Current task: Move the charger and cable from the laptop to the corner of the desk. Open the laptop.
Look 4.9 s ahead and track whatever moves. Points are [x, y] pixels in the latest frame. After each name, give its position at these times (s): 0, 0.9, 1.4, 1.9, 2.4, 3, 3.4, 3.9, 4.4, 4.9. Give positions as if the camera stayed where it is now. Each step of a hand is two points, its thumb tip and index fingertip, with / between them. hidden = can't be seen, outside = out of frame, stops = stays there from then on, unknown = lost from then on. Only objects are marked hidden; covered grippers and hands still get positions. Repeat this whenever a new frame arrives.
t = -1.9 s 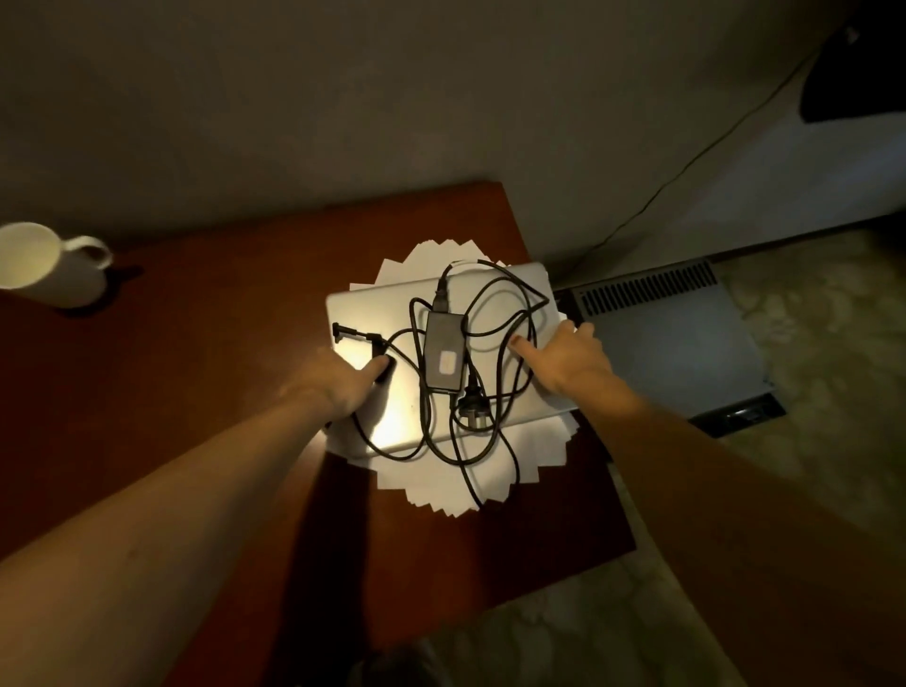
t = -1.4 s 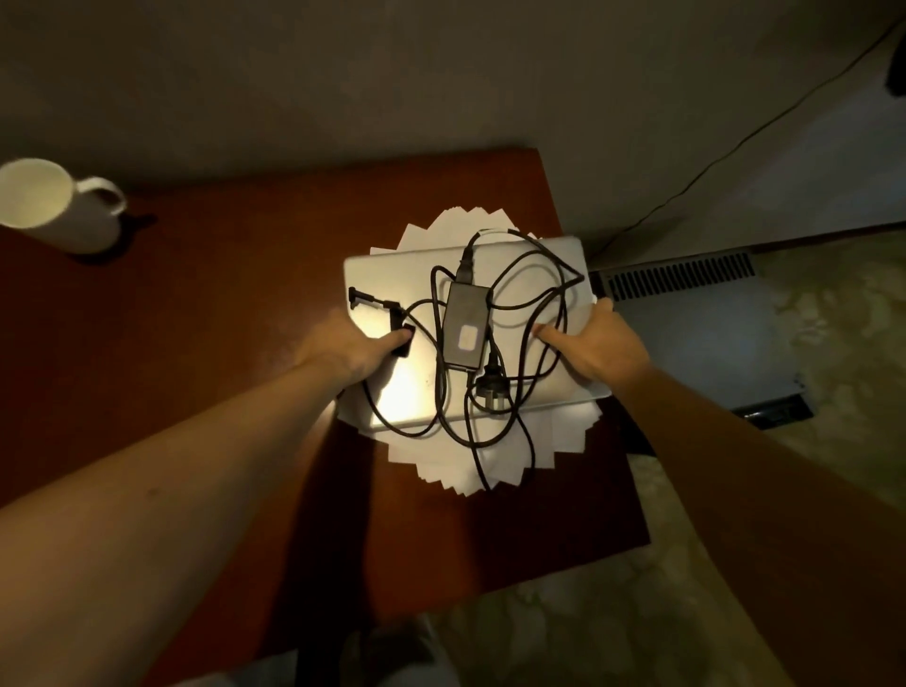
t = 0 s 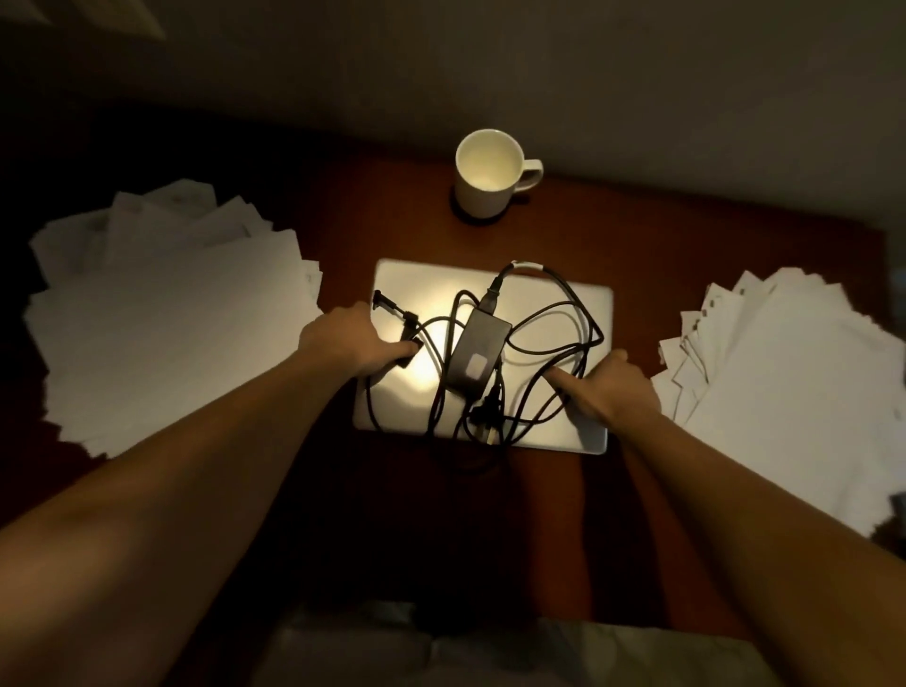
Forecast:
silver HP laptop: [486, 354] [488, 354] [488, 354] [488, 354] [488, 354] [488, 354] [488, 354] [486, 357] [488, 374] [484, 381]
black charger with cable: [478, 354] [474, 353] [473, 347] [422, 328] [266, 318] [245, 324] [221, 323] [204, 325] stops
left hand: [418, 344]/[363, 318] [446, 327]/[410, 354] [465, 367]/[467, 359] [397, 354]/[399, 317] [210, 328]/[206, 302] [171, 328]/[153, 313] [221, 309]/[214, 300] [474, 416]/[467, 338] [466, 458]/[473, 359] [465, 456]/[463, 375]
right hand: [545, 368]/[611, 364] [572, 342]/[556, 341] [482, 344]/[483, 358] [428, 315]/[423, 316] [241, 288]/[244, 301] [205, 293]/[239, 320] [350, 325]/[347, 341] [496, 434]/[520, 360] [492, 460]/[519, 379] [484, 465]/[511, 393]

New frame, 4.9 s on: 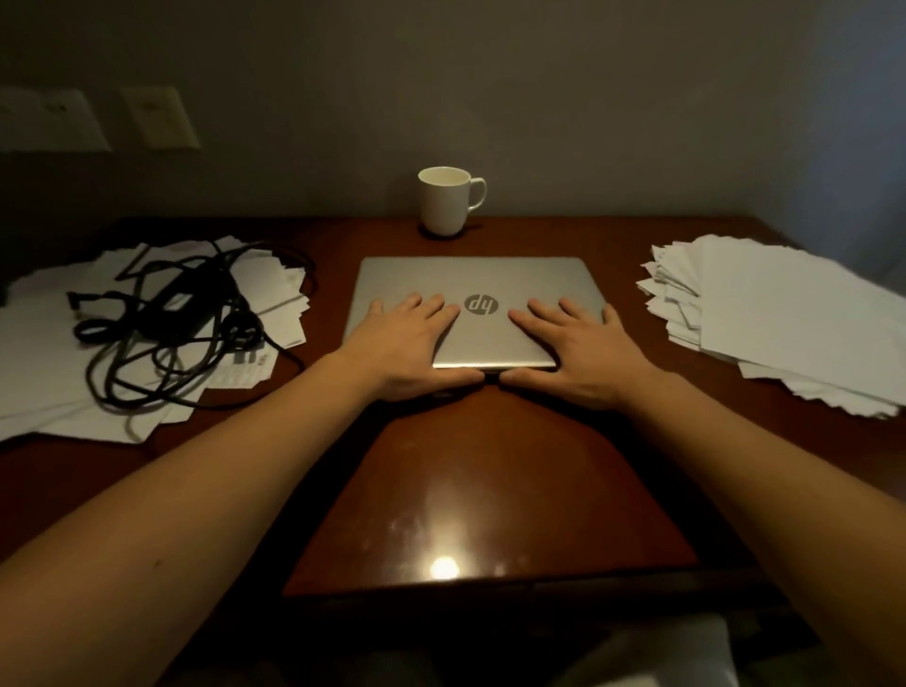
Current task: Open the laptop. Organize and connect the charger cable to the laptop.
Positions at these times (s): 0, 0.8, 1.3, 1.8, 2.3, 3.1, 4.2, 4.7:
silver HP laptop: [481, 307] [487, 323] [474, 277] [475, 280] [473, 271] [470, 275] [510, 267] [510, 267]
left hand: [482, 372]/[458, 301] [502, 286]/[465, 268] [493, 129]/[493, 103] [493, 207]/[497, 127] [504, 157]/[486, 70] [493, 171]/[475, 95] [168, 324]/[133, 368] [114, 233]/[118, 284]
right hand: [507, 370]/[511, 304] [526, 364]/[524, 249] [526, 337]/[528, 259] [517, 304]/[525, 276] [521, 291]/[524, 263] [512, 298]/[517, 267] [250, 325]/[268, 334] [203, 292]/[242, 311]

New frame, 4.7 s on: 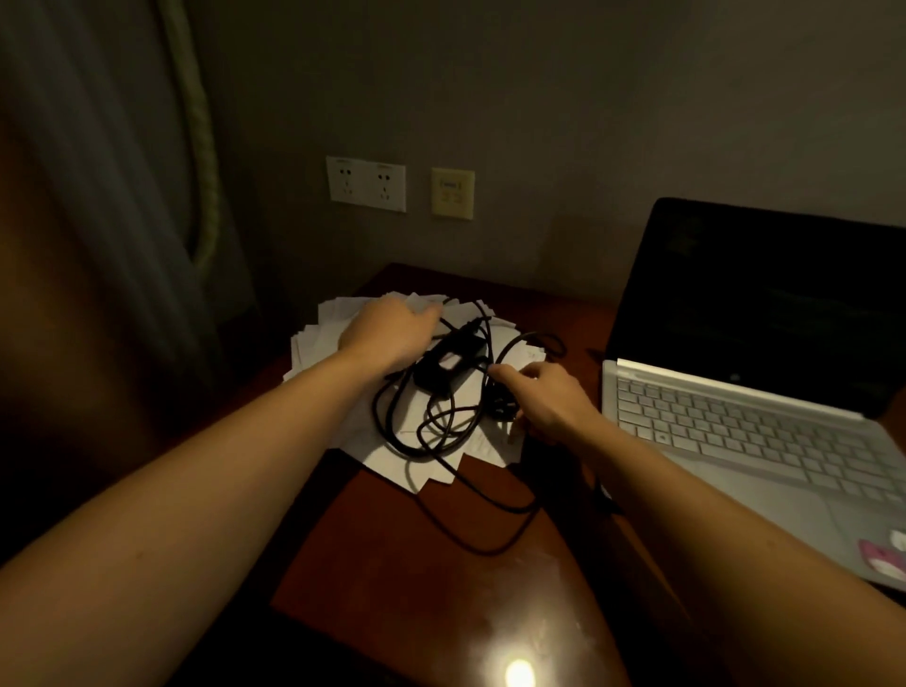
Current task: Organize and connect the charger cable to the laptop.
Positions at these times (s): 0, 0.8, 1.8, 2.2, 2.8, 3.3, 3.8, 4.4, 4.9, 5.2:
black charger with cable: [452, 368] [452, 364] [453, 368] [436, 366] [424, 376] [430, 372] [462, 373] [471, 365] [480, 357] [487, 362]
left hand: [439, 302]/[420, 339] [433, 257]/[440, 244] [420, 319]/[394, 312] [431, 262]/[428, 273] [409, 301]/[402, 304] [407, 311]/[398, 286] [402, 252]/[387, 210] [423, 207]/[439, 205] [483, 398]/[477, 380] [466, 413]/[484, 404]
right hand: [488, 366]/[507, 388] [518, 364]/[531, 389] [556, 343]/[546, 374] [548, 335]/[542, 360] [435, 345]/[444, 331] [409, 337]/[449, 321] [458, 349]/[496, 337] [430, 276]/[425, 288] [484, 219]/[469, 227] [481, 268]/[466, 281]

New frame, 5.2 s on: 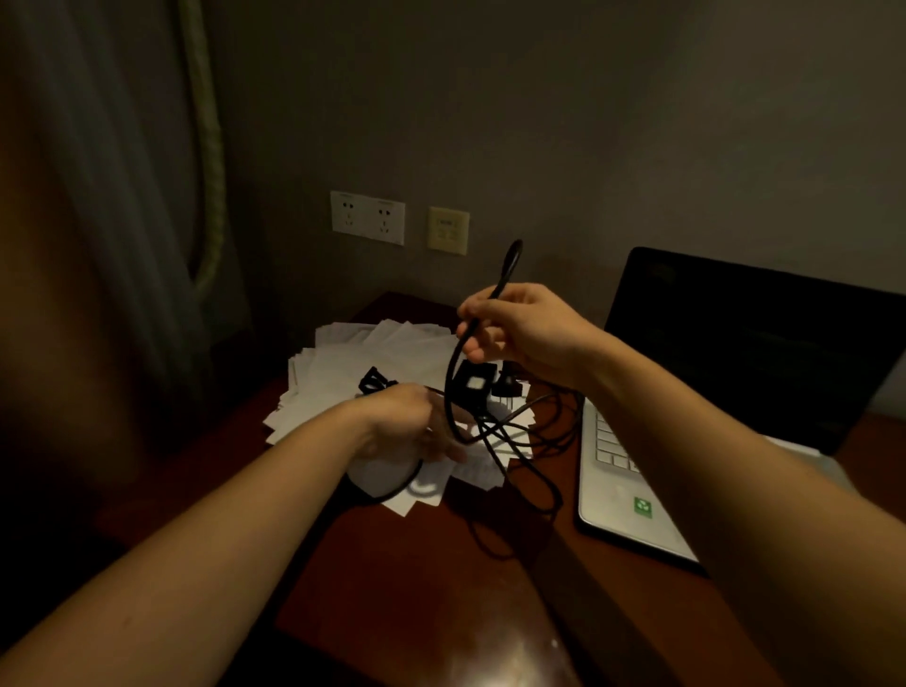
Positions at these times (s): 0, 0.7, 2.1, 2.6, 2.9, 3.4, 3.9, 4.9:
black charger with cable: [476, 390] [488, 390] [494, 379] [487, 387] [468, 387] [485, 377] [502, 381] [512, 392]
left hand: [455, 437]/[472, 429] [454, 350]/[469, 349] [565, 433]/[564, 444] [439, 369]/[423, 406] [424, 468]/[424, 458] [581, 439]/[556, 433] [526, 378]/[515, 359] [593, 375]/[608, 363]
right hand: [473, 304]/[460, 316] [543, 314]/[524, 328] [582, 313]/[556, 319] [614, 303]/[590, 311] [600, 303]/[580, 303] [606, 309]/[579, 305] [634, 305]/[605, 312] [575, 339]/[560, 372]

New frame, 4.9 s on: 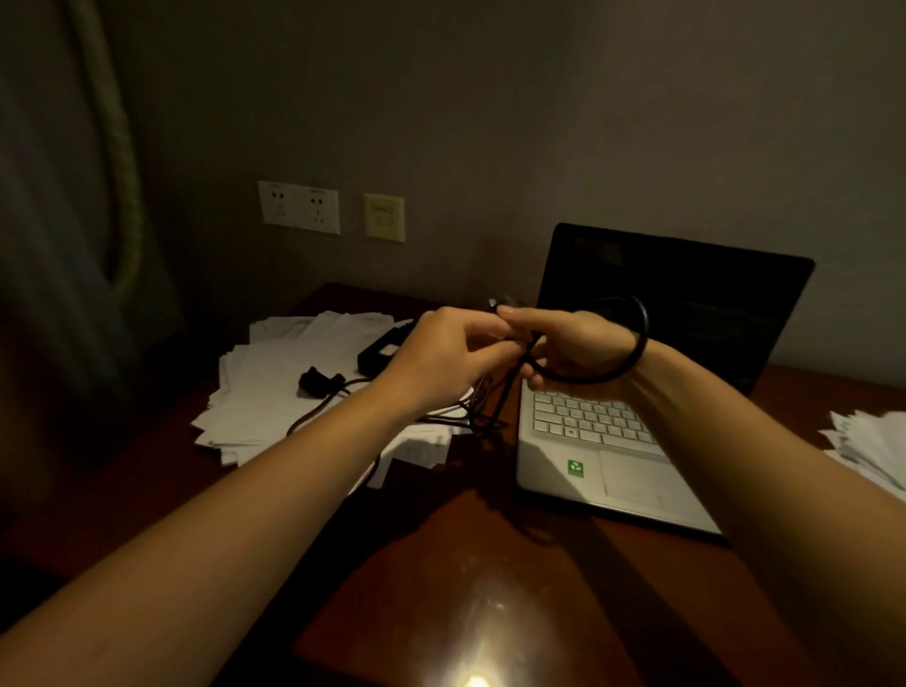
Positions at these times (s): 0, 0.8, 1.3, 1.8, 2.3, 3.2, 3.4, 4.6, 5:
black charger with cable: [439, 368] [461, 379] [417, 358] [413, 357] [412, 355] [419, 359] [409, 355] [385, 365] [386, 367]
left hand: [515, 345]/[528, 333] [446, 318]/[456, 350] [477, 367]/[497, 392] [474, 370]/[481, 391] [483, 340]/[486, 350] [465, 245]/[475, 260] [465, 221]/[481, 243] [326, 289]/[323, 309] [353, 329]/[345, 324]
right hand: [494, 312]/[485, 345] [541, 353]/[529, 355] [466, 341]/[470, 357] [478, 322]/[445, 313] [469, 339]/[460, 312] [510, 390]/[515, 411] [508, 384]/[553, 417] [446, 354]/[448, 345] [445, 346]/[453, 348]

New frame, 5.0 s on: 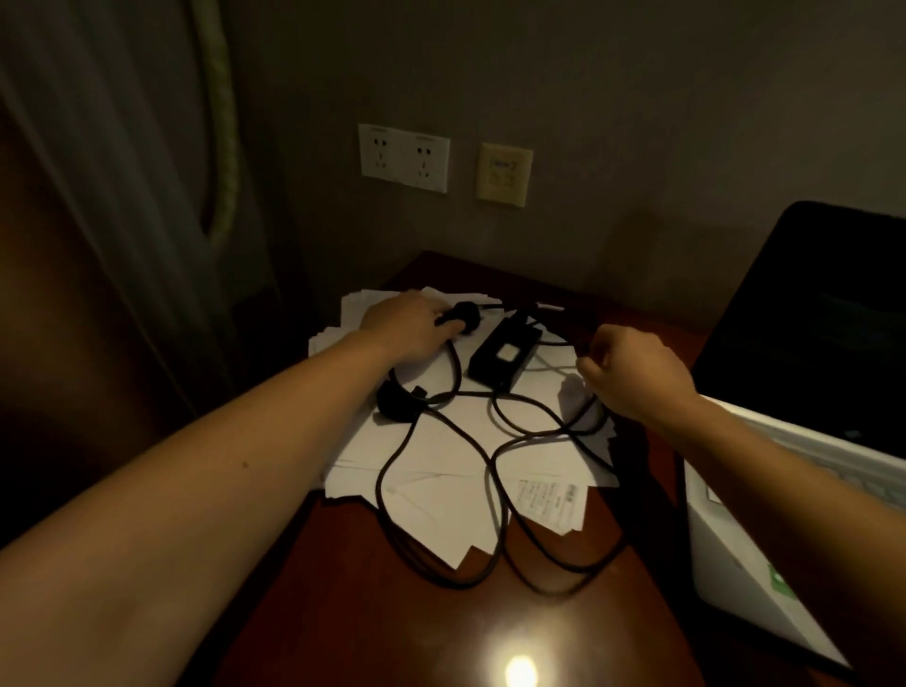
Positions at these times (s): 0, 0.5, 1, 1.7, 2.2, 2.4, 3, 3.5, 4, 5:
black charger with cable: [498, 371] [487, 384] [500, 417] [713, 488] outside outside outside outside outside outside
left hand: [462, 319]/[451, 308] [410, 424]/[407, 391] [429, 380]/[445, 398] [710, 617]/[624, 620] outside outside outside outside outside outside/[905, 270]
right hand: [581, 357]/[591, 360] [465, 422]/[479, 413] [534, 429]/[522, 453] outside outside outside outside outside outside outside

